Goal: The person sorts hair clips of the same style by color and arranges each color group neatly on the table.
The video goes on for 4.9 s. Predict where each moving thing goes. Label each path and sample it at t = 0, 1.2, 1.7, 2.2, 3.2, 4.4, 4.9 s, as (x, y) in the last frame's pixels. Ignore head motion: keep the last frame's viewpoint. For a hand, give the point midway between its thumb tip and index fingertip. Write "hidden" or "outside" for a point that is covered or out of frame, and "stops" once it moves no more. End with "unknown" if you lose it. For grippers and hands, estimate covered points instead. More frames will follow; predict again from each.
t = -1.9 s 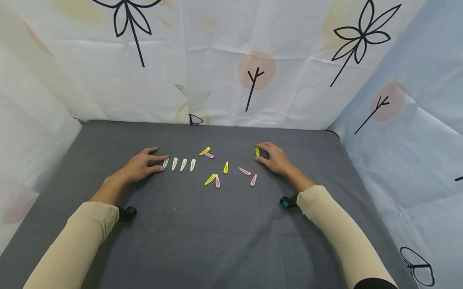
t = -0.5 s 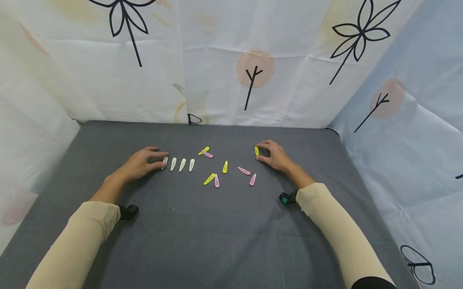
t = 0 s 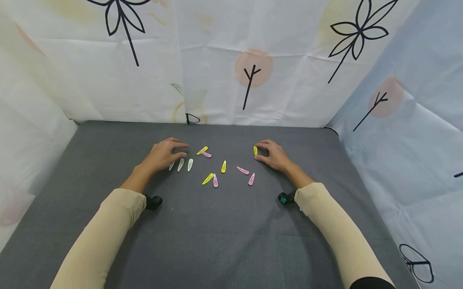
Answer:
yellow hair clip: (203, 150) (202, 150) (203, 150) (199, 149) (177, 168) (157, 179) (157, 179)
left hand: (185, 151) (199, 150) (200, 150) (198, 150) (175, 170) (155, 182) (155, 181)

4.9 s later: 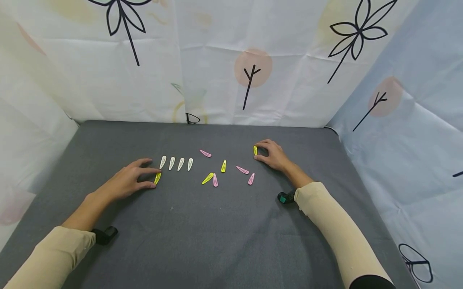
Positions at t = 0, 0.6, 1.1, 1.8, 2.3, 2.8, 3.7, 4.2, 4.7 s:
yellow hair clip: (208, 178) (208, 178) (208, 178) (208, 178) (208, 178) (208, 178) (209, 178) (208, 178) (195, 178)
left hand: (155, 181) (155, 181) (155, 181) (155, 181) (159, 177) (191, 174) (207, 182) (207, 181) (193, 182)

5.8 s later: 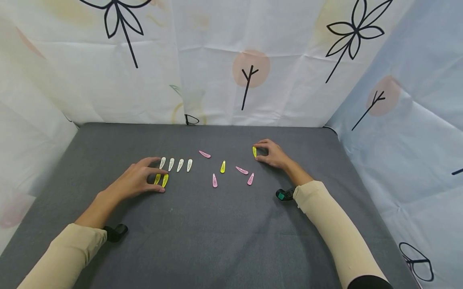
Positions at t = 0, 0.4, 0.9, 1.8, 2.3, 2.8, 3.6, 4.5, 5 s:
yellow hair clip: (223, 167) (223, 167) (223, 167) (223, 167) (223, 167) (223, 166) (223, 166) (223, 165) (206, 168)
left hand: (163, 184) (164, 184) (165, 183) (212, 170) (221, 170) (222, 169) (219, 162) (223, 168) (205, 171)

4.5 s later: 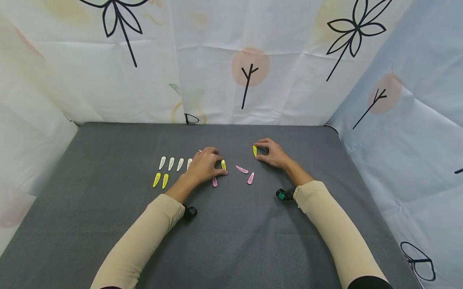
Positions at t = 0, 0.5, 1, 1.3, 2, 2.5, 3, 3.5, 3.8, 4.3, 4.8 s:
yellow hair clip: (224, 165) (206, 167) (177, 181) (174, 181) stops
yellow hair clip: (255, 150) (255, 150) (255, 150) (255, 150) (255, 150) (255, 151) (255, 151) (244, 155) (228, 163) (208, 173) (191, 181)
left hand: (223, 167) (205, 171) (176, 184) (172, 185) stops

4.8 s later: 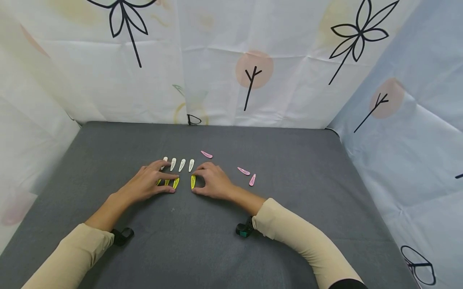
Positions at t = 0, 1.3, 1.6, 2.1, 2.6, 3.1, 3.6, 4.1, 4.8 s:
left hand: (174, 185) (174, 185) (174, 185) (174, 185) (174, 185) (174, 185) (174, 185) (175, 184) (212, 181)
right hand: (190, 184) (184, 185) (184, 184) (189, 182) (219, 178) (240, 178) (250, 180) stops

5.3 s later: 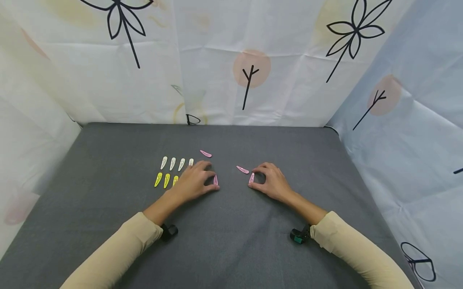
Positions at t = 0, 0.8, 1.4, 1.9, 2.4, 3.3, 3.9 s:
pink hair clip: (216, 181) (213, 180) (213, 181) (213, 180) (205, 183) stops
left hand: (215, 182) (213, 181) (212, 181) (213, 181) (206, 185) (205, 186) (205, 172)

